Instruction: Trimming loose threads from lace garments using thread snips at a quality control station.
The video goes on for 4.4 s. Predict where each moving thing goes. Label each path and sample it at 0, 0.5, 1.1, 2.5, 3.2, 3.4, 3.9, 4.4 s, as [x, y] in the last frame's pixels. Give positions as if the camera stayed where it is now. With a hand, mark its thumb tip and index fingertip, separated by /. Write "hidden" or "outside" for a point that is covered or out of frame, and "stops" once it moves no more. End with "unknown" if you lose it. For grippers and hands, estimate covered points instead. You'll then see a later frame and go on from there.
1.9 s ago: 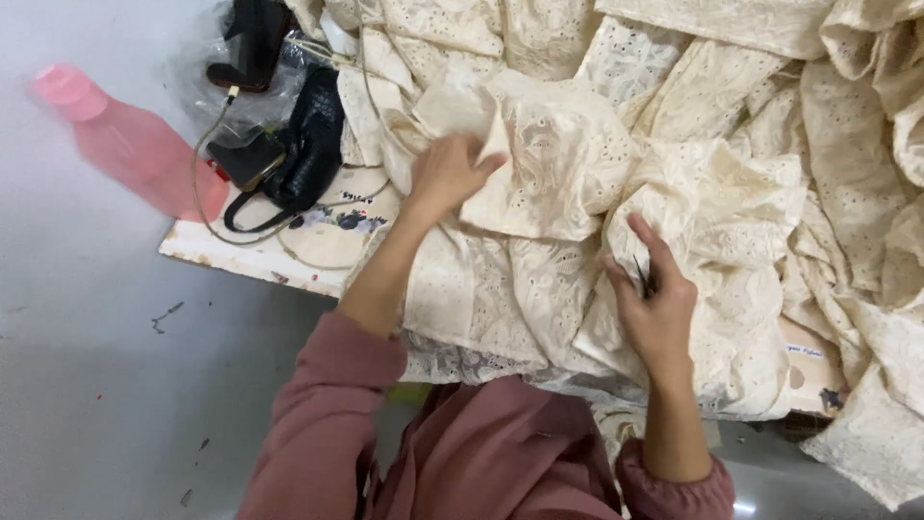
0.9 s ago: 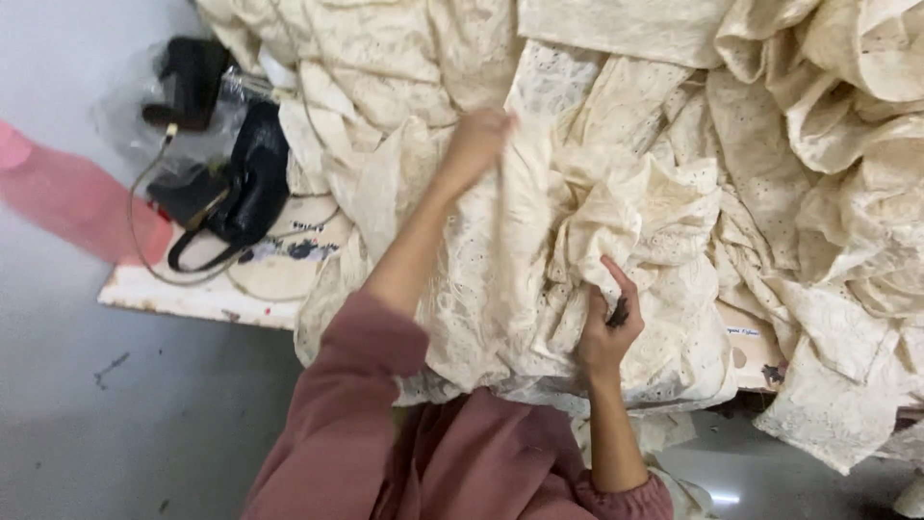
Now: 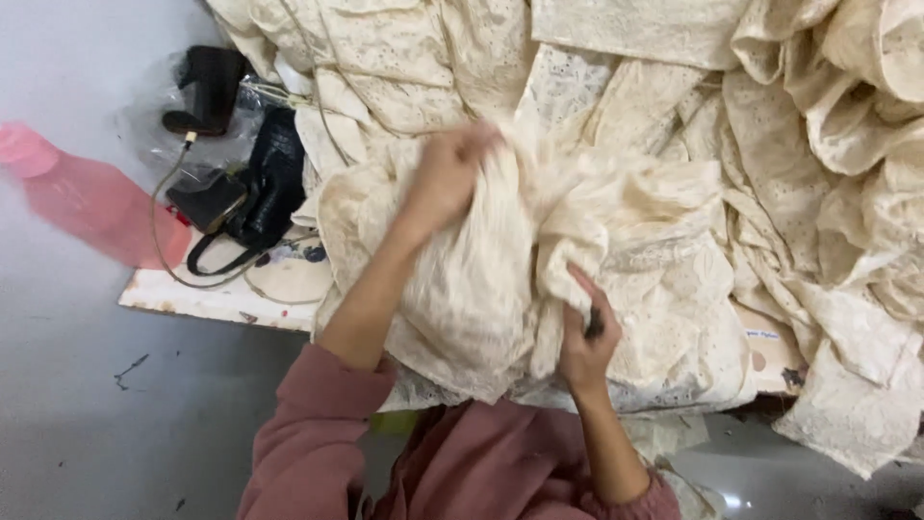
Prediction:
black thread snips with orange handle: [593, 322] [664, 295] [705, 323] [708, 331] [747, 328] [753, 318] [765, 321] [735, 329]
cream lace garment: [513, 253] [517, 253] [525, 266] [516, 268] [522, 268] [533, 268] stops
left hand: [496, 144]/[506, 136] [443, 276]/[471, 274] [522, 311]/[523, 264] [507, 237]/[511, 229] [502, 273]/[523, 257] [496, 276]/[505, 283] [523, 315]/[506, 324] [586, 304]/[604, 316]
right hand: [568, 294]/[577, 266] [645, 280]/[648, 266] [680, 305]/[694, 275] [684, 276]/[686, 272] [704, 301]/[700, 298] [726, 308]/[699, 320] [737, 309]/[709, 299] [707, 321]/[680, 295]

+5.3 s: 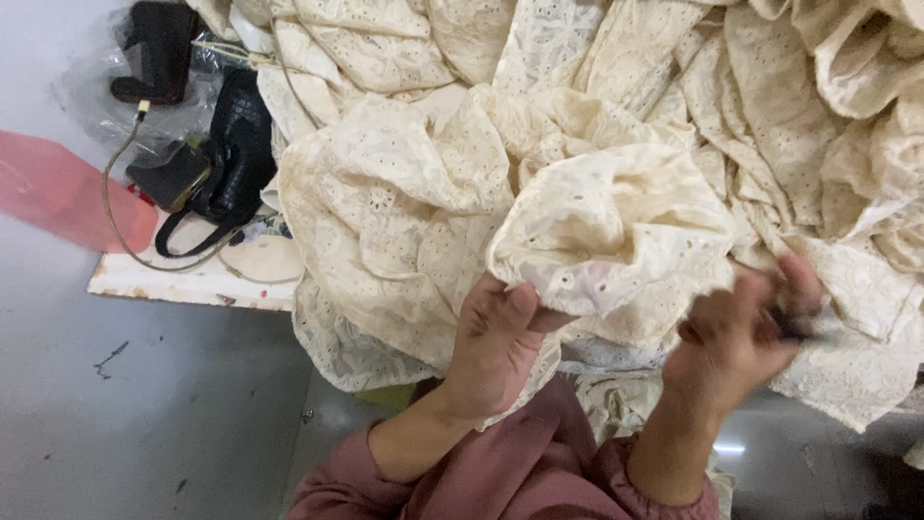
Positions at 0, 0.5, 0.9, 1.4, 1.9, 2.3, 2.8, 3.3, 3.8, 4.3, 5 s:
black thread snips with orange handle: [787, 319] [729, 389] [648, 339] [642, 331] [699, 283] [713, 354] [724, 365] [760, 338] [761, 336] [793, 437] [736, 400]
cream lace garment: [513, 238] [521, 236] [528, 238] [525, 237] [518, 245] [512, 240] [518, 244] [513, 245] [517, 241] [529, 249] [524, 249]
left hand: [524, 297]/[534, 290] [527, 294]/[539, 257] [533, 301]/[548, 287] [534, 302]/[549, 260] [519, 315]/[544, 312] [438, 261]/[420, 243] [611, 343]/[598, 343] [550, 308]/[576, 311] [603, 339]/[591, 362] [630, 350]/[607, 372] [636, 355]/[617, 376]
right hand: [742, 278]/[763, 271] [694, 395]/[695, 363] [618, 333]/[662, 316] [633, 331]/[665, 327] [686, 285]/[682, 263] [691, 301]/[699, 311] [725, 339]/[714, 310] [717, 296]/[707, 289] [710, 297]/[730, 290] [729, 408]/[738, 383] [665, 348]/[672, 333]

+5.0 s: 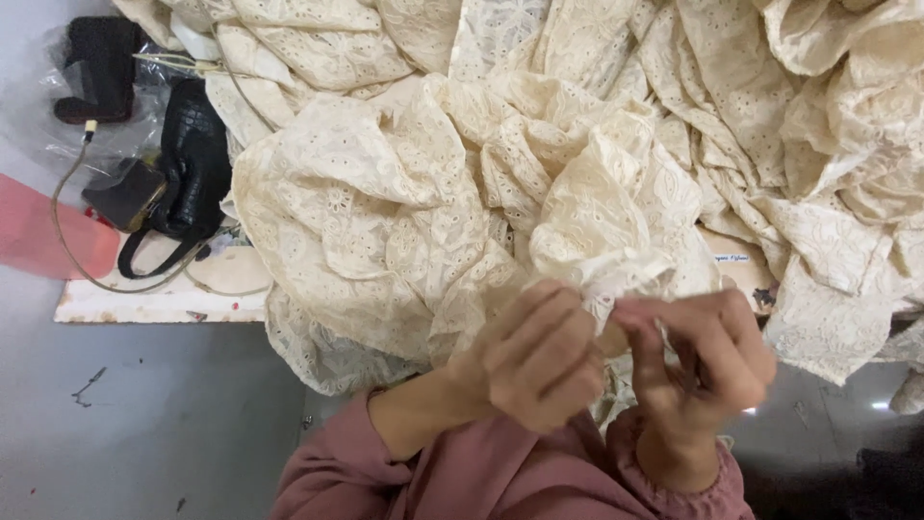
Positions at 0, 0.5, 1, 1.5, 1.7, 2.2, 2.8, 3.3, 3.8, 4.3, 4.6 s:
black thread snips with orange handle: [699, 370] [709, 358] [626, 322] [684, 314] [697, 277] [687, 291] [638, 306] [642, 297] [702, 298] [770, 269] [725, 310]
left hand: [591, 335]/[579, 357] [603, 319]/[577, 334] [613, 331]/[590, 338] [592, 314]/[587, 311] [589, 303]/[589, 288] [561, 262]/[569, 272] [578, 275]/[587, 266] [591, 312]/[587, 271] [588, 292]/[550, 265] [565, 282]/[568, 312] [503, 248]/[550, 277]
right hand: [628, 325]/[634, 310] [682, 380]/[682, 330] [628, 322]/[645, 312] [635, 301]/[654, 279] [657, 261]/[647, 287] [655, 266]/[638, 294] [636, 317]/[635, 291] [614, 325]/[605, 263] [662, 283]/[664, 292] [761, 270]/[722, 286] [793, 284]/[788, 278]

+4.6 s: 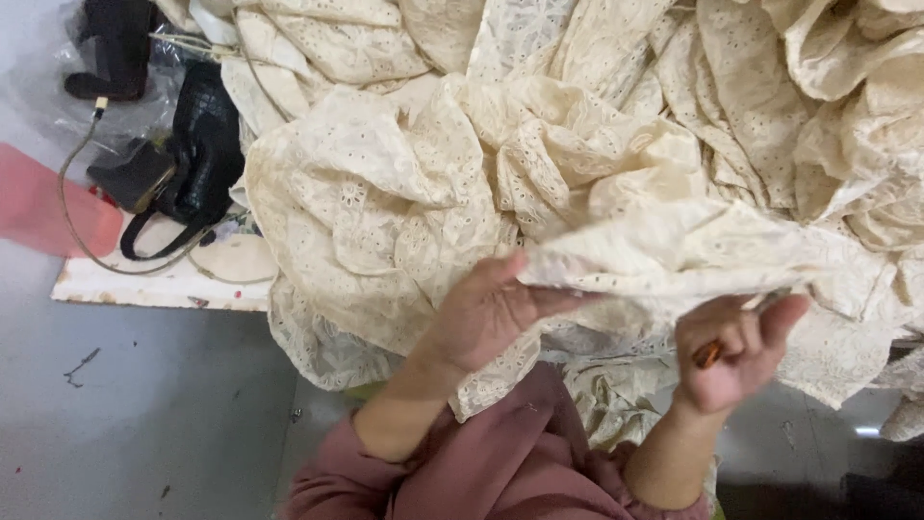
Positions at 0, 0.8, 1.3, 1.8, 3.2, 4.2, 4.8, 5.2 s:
black thread snips with orange handle: [736, 326] [711, 373] [781, 302] [816, 326] [682, 312] [644, 331] [657, 372] [639, 380]
cream lace garment: [498, 234] [495, 239] [502, 238] [498, 238] [482, 260] [496, 250] stops
left hand: [524, 251]/[571, 283] [507, 288]/[523, 284] [486, 260]/[517, 230] [545, 308]/[541, 285] [417, 291]/[407, 322] [438, 381]/[486, 393] [500, 325]/[533, 355] [526, 356]/[517, 309]
right hand: [806, 304]/[803, 298] [798, 326]/[753, 364] [729, 285]/[723, 272] [784, 291]/[768, 328] [610, 281]/[630, 269] [584, 315]/[593, 291] [601, 342]/[613, 325] [582, 354]/[585, 352]

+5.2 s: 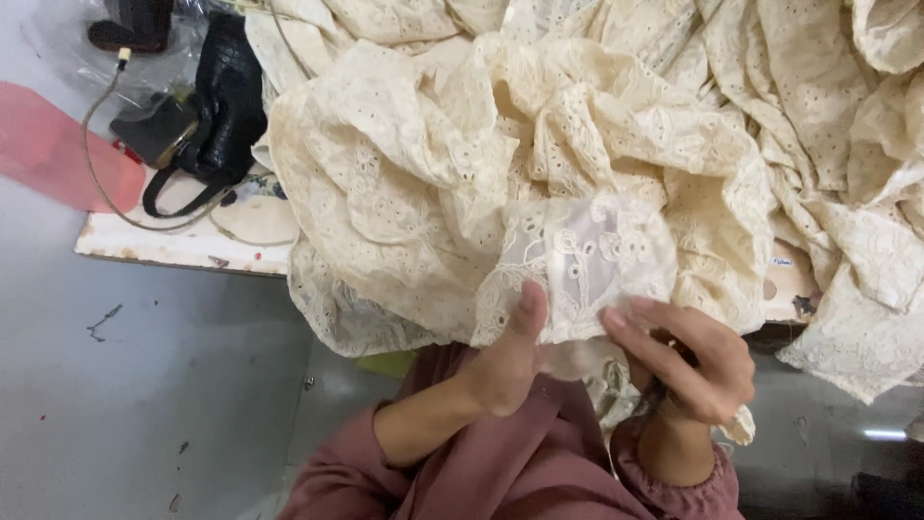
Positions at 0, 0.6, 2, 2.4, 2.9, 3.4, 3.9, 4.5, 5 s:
black thread snips with orange handle: [670, 361] [718, 353] [647, 299] [743, 262] [756, 254] [673, 277] [709, 280] [696, 279] [641, 290]
left hand: [548, 332]/[540, 285] [581, 296]/[606, 284] [568, 224]/[580, 250] [556, 253]/[559, 256] [558, 272]/[558, 275] [578, 283]/[579, 275] [599, 321]/[613, 286] [580, 321]/[623, 325] [573, 296]/[597, 244]
right hand: [610, 332]/[614, 330] [672, 348]/[728, 322] [581, 257]/[591, 242] [678, 236]/[658, 260] [694, 233]/[678, 263] [607, 264]/[606, 265] [636, 266]/[637, 284] [635, 257]/[632, 271] [642, 298]/[621, 273]

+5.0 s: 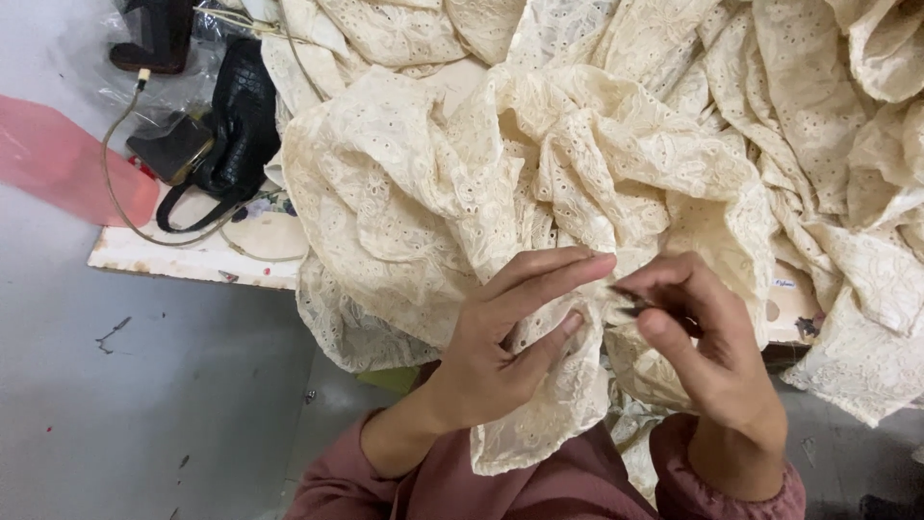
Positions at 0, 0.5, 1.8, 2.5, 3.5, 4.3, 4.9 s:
black thread snips with orange handle: [647, 308] [646, 306] [883, 278] [818, 348] [675, 342] [675, 368] [671, 342]
left hand: [581, 315]/[605, 265] [587, 323]/[610, 268] [541, 297]/[572, 277] [527, 269]/[520, 223] [592, 345]/[570, 288] [587, 337]/[573, 283] [519, 315]/[528, 333]
right hand: [648, 317]/[627, 291] [632, 314]/[622, 289] [825, 217]/[844, 230] [834, 304]/[828, 312] [650, 357]/[653, 317] [634, 390]/[637, 332] [631, 316]/[659, 296]

